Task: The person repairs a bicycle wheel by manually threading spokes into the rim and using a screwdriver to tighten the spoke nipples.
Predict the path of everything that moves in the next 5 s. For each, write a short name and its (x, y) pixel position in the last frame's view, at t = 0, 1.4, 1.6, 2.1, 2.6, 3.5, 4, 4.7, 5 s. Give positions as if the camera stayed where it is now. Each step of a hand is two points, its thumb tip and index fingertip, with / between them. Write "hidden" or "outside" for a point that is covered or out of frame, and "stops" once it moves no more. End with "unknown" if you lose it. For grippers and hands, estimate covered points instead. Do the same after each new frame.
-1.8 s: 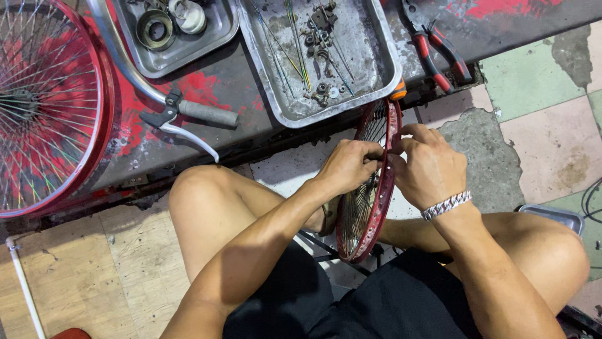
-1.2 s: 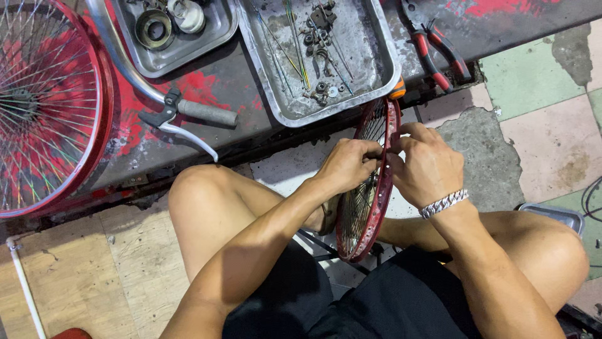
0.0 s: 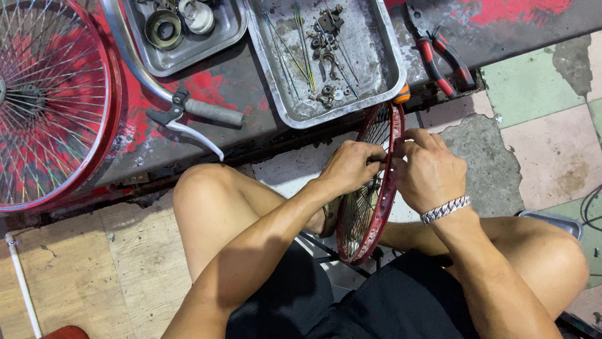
red spoked bicycle wheel: (371, 182) (371, 182) (371, 181) (371, 181) (371, 180) (393, 190) stops
iridescent green spoke: (304, 46) (304, 46) (304, 46) (304, 46) (304, 46) hidden hidden (375, 169) (376, 168)
small metal spoke nipple: hidden hidden hidden hidden hidden (387, 130) (409, 129) (414, 172) (413, 169)
left hand: (381, 165)/(387, 157) (381, 167)/(387, 159) (383, 166)/(389, 159) (382, 165)/(389, 160) (383, 165)/(389, 159) (303, 47)/(299, 40) (327, 49)/(330, 42) (357, 162)/(349, 155) (358, 162)/(349, 155)
right hand: (396, 161)/(396, 154) (400, 161)/(396, 157) (402, 159)/(400, 153) (399, 159)/(400, 154) (398, 160)/(400, 156) (397, 132)/(396, 123) (419, 136)/(413, 121) (428, 173)/(420, 161) (429, 169)/(416, 156)

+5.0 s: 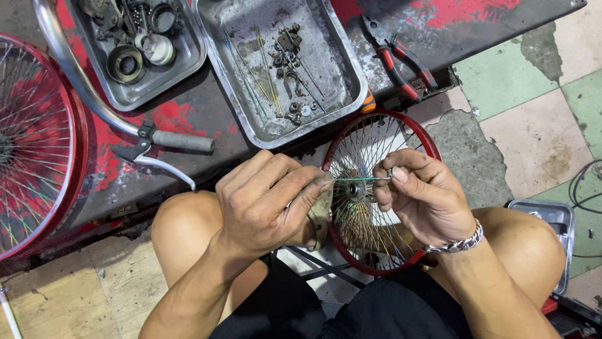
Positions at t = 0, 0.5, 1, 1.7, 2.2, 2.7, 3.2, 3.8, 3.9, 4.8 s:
iridescent green spoke: (350, 180) (350, 175) (350, 174) (349, 174) (348, 174) (334, 165) hidden hidden hidden hidden
left hand: (326, 179)/(316, 174) (322, 176)/(312, 170) (323, 174)/(311, 170) (322, 174)/(312, 169) (322, 175)/(311, 170) (318, 172)/(310, 169) (270, 121)/(264, 119) (305, 81)/(299, 68) (324, 77)/(318, 69) outside
right hand: (403, 174)/(390, 162) (404, 172)/(387, 163) (403, 169)/(386, 163) (397, 171)/(386, 167) (399, 170)/(387, 167) (381, 152)/(385, 142) (349, 68)/(352, 71) (396, 116)/(403, 106) (401, 125)/(406, 112) (410, 143)/(425, 119)

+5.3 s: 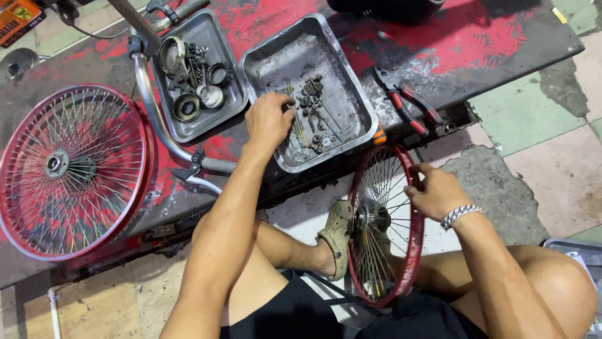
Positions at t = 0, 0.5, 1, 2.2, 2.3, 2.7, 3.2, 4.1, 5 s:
red spoked bicycle wheel: (384, 222) (371, 220) (374, 220) (367, 219) (364, 219) (379, 216) (381, 216) (374, 215) (373, 215)
small metal spoke nipple: hidden hidden (358, 149) (386, 176) (385, 176) hidden hidden (398, 192) (393, 203)
left hand: (294, 113)/(291, 102) (298, 108)/(294, 102) (349, 151)/(353, 141) (381, 176)/(381, 171) (381, 176)/(380, 172) (374, 185)/(373, 179) (385, 203)/(387, 196) (381, 210)/(382, 202) (382, 211)/(385, 204)
right hand: (408, 188)/(415, 170) (383, 186)/(392, 167) (384, 187)/(390, 171) (387, 182)/(381, 178) (388, 182)/(381, 179) (428, 173)/(418, 173) (424, 174)/(418, 178) (402, 196)/(402, 191) (399, 207)/(401, 200)

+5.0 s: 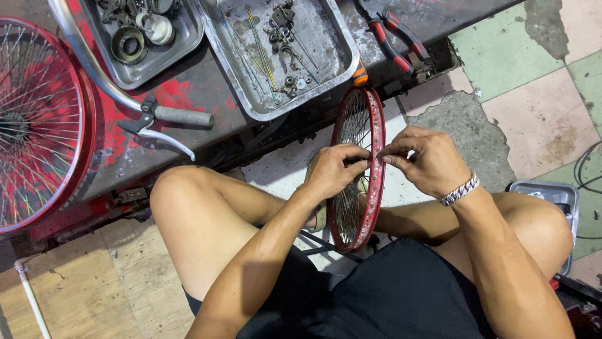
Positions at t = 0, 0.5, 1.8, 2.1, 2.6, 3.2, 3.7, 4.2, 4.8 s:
orange and black screwdriver: (360, 73) (360, 73) (360, 73) (360, 73) (360, 73) (360, 73) (360, 73) (375, 65) (487, 127)
right hand: (386, 160)/(388, 152) (383, 161)/(385, 154) (379, 159)/(385, 150) (380, 160)/(384, 152) (381, 160)/(385, 153) (380, 163)/(384, 152) (378, 160)/(385, 147) (370, 68)/(381, 49) (564, 112)/(546, 101)

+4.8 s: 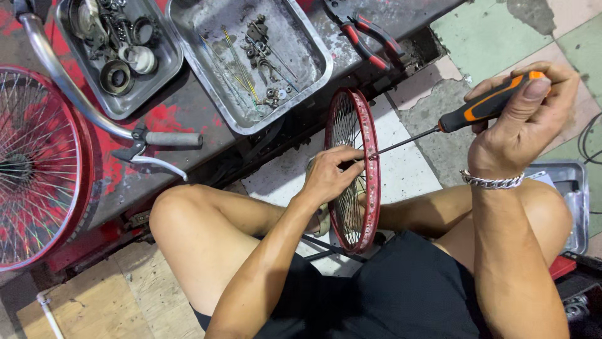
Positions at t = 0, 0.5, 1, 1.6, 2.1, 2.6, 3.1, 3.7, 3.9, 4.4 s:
orange and black screwdriver: (466, 115) (472, 115) (415, 88) (434, 80) (425, 89) (419, 92) (407, 105) (416, 116) (411, 114) (389, 111)
left hand: (362, 165)/(363, 156) (362, 164)/(363, 155) (361, 163)/(362, 154) (350, 159)/(352, 150) stops
right hand: (536, 92)/(521, 83) (533, 84)/(525, 84) (393, 131)/(395, 114) (390, 130)/(399, 108) (387, 130)/(393, 114) (384, 133)/(383, 119) (374, 142)/(378, 131) (375, 145)/(370, 129) (372, 141)/(375, 129) (377, 145)/(373, 133)

